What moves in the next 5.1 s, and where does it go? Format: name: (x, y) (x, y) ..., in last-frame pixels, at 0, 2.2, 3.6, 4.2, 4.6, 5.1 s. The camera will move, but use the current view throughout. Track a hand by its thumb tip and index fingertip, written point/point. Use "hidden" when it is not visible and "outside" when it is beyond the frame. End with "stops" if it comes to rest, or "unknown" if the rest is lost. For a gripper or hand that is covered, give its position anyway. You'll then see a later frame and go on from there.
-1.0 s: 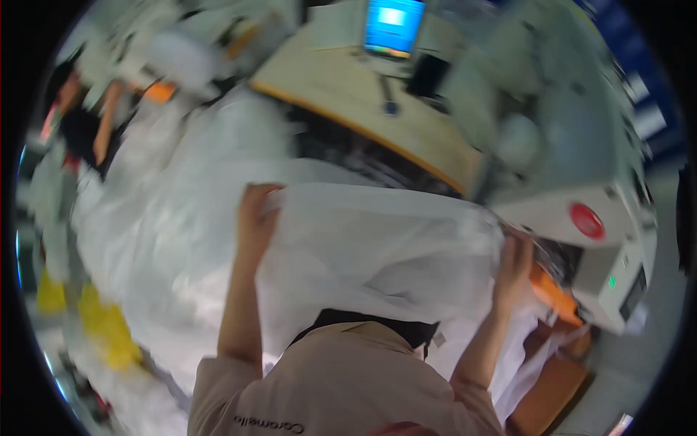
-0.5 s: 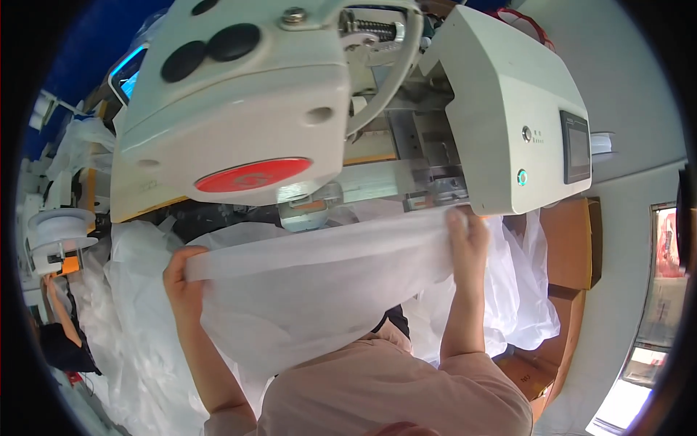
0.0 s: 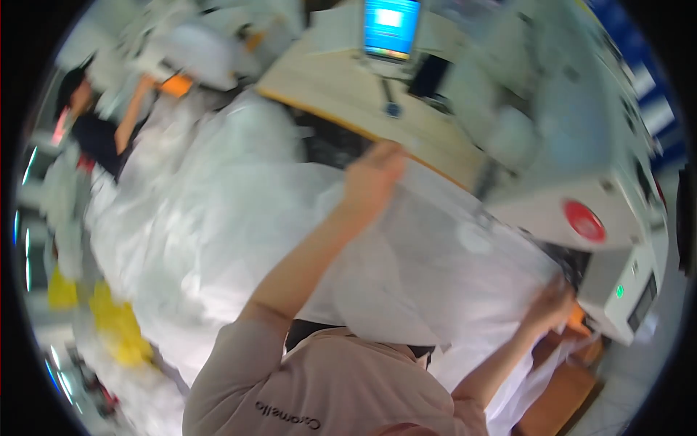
white translucent fabric bag: hidden (361, 183) (361, 242) (375, 235) (378, 241) (400, 240)
left hand: (389, 172)/(397, 167) (339, 246)/(338, 232) (317, 315)/(328, 300) (359, 291)/(373, 285) (334, 280)/(343, 266) (328, 338)/(339, 308)
right hand: (558, 276)/(564, 277) (389, 250)/(389, 240) (399, 323)/(392, 313) (427, 289)/(411, 267) (419, 310)/(409, 294) (489, 259)/(496, 253)

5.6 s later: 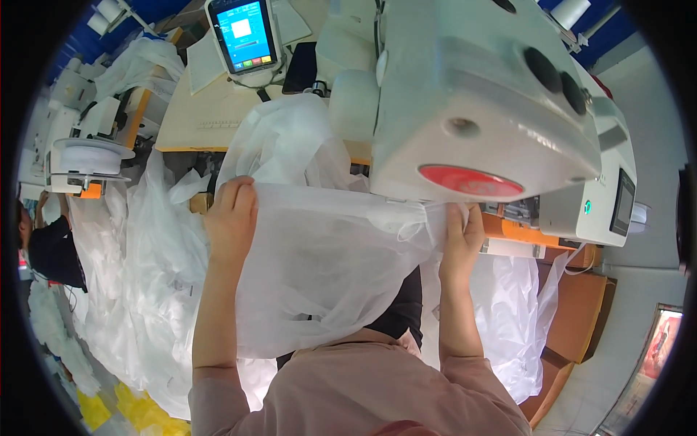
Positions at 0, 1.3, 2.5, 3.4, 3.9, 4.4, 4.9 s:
white translucent fabric bag: (321, 240) (299, 240) (310, 250) (316, 250) (381, 261) (291, 244) (279, 263)
left hand: (246, 197)/(250, 189) (187, 233)/(192, 216) (292, 249)/(289, 246) (206, 239)/(211, 215) (257, 202)/(265, 203) (272, 179)/(268, 167) (240, 219)/(238, 213)
right hand: (441, 206)/(440, 198) (439, 219)/(444, 188) (467, 204)/(471, 195) (451, 225)/(465, 212) (512, 243)/(518, 238) (527, 221)/(545, 215) (497, 184)/(494, 182)

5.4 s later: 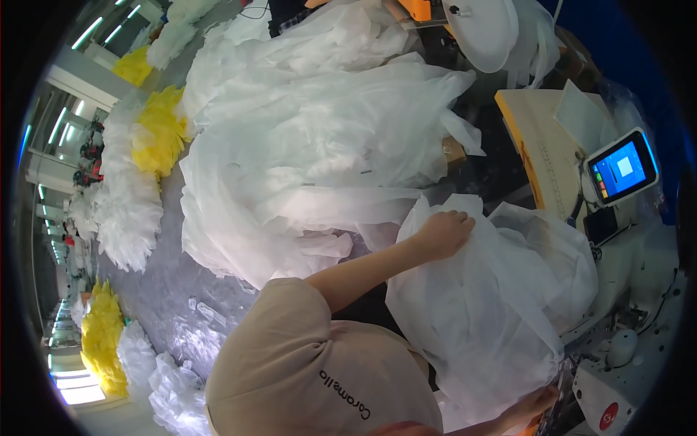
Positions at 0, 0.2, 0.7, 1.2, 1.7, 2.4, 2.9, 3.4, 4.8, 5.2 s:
white translucent fabric bag: (490, 305) (497, 310) (514, 379) (510, 335) (495, 315) (490, 310) (477, 408) (477, 408) hidden hidden
white translucent fabric bag: hidden hidden hidden hidden (354, 143) (409, 154) (399, 170) (417, 199) (469, 273) (496, 285)
left hand: (459, 235)/(465, 227) (470, 229)/(481, 225) (522, 263)/(534, 274) (508, 263)/(516, 260) (444, 182)/(443, 178) (374, 192)/(372, 184) (386, 234)/(388, 225) (412, 241)/(410, 224) (461, 239)/(474, 237) (497, 175)/(505, 168)
right hand: (554, 388)/(558, 387) (546, 389)/(554, 392) (515, 434)/outside (539, 422)/(542, 426) (541, 425)/(538, 431) (469, 425)/(476, 428) outside/(447, 434) (427, 291)/(434, 287) (552, 395)/(546, 391) (547, 398)/(545, 397)

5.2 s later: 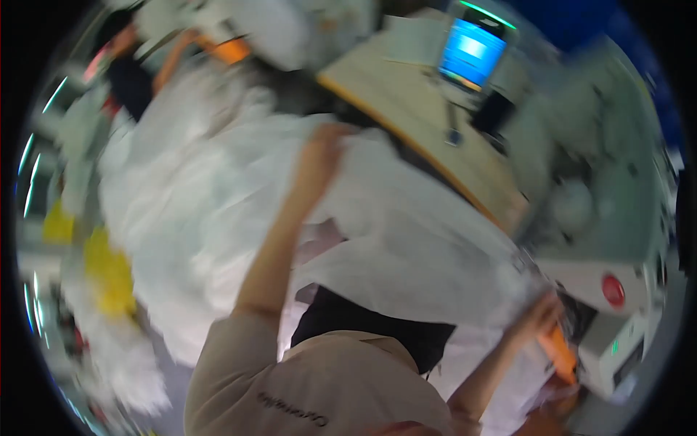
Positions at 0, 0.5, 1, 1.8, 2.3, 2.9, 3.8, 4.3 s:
white translucent fabric bag: (403, 234) (500, 288) (487, 286) (414, 255) (427, 263) (507, 305) (442, 268) (431, 264)
left hand: (343, 145)/(346, 135) (376, 172)/(396, 157) (439, 185)/(446, 184) (377, 203)/(382, 197) (353, 204)/(368, 188) (437, 208)/(448, 215) (409, 217)/(409, 211) (382, 212)/(387, 199)
right hand: (550, 296)/(548, 296) (536, 323)/(543, 318) (558, 331)/(560, 334) (550, 303)/(549, 297) (542, 292)/(547, 288) (555, 342)/(557, 344) (567, 315)/(567, 310) (540, 282)/(543, 277)

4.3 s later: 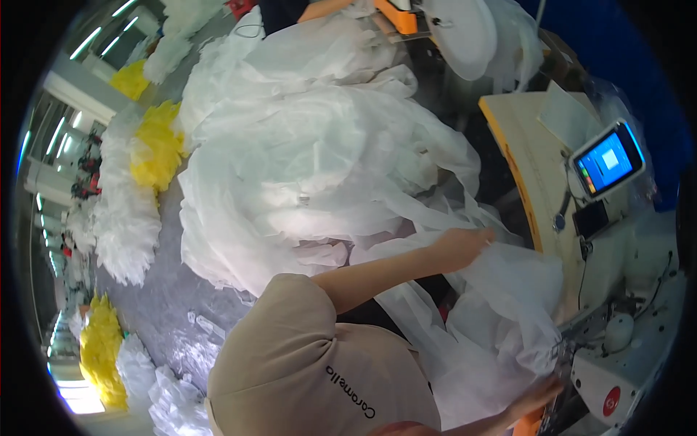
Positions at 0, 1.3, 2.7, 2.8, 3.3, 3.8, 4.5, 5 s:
white translucent fabric bag: (490, 316) (494, 333) (467, 389) (468, 403) (493, 435) (493, 435) hidden hidden
white translucent fabric bag: hidden hidden (378, 173) (389, 185) (446, 237) (503, 312) (459, 258) (518, 321)
left hand: (476, 249)/(486, 241) (531, 277)/(533, 270) (358, 185)/(355, 179) (411, 255)/(418, 250) (465, 301)/(489, 288) (538, 285)/(548, 290) (461, 200)/(472, 190) (493, 203)/(505, 194)
right hand: (549, 376)/(552, 373) (543, 424)/(548, 422) outside (494, 430)/outside (514, 324)/(506, 327) (541, 372)/(546, 371) (551, 386)/(553, 384) (536, 391)/(544, 392)

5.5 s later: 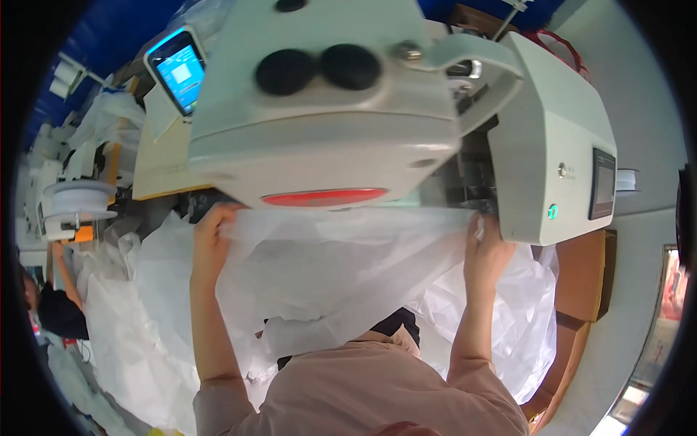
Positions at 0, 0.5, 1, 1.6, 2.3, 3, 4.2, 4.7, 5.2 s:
white translucent fabric bag: (332, 272) (328, 272) (309, 267) (302, 265) (339, 268) (282, 275) (336, 260) (342, 252) (311, 253)
left hand: (230, 225)/(234, 214) (229, 245)/(241, 224) (185, 251)/(183, 240) (167, 279)/(164, 259) (212, 226)/(216, 213) (216, 258)/(219, 247) (237, 227)/(238, 215) (280, 217)/(280, 204) (281, 269)/(270, 254)
right hand: (476, 218)/(483, 212) (479, 208)/(488, 204) (433, 242)/(449, 236) (407, 208)/(412, 198) (472, 230)/(472, 227) (417, 202)/(427, 194) (450, 234)/(453, 223) (482, 214)/(482, 210) unknown

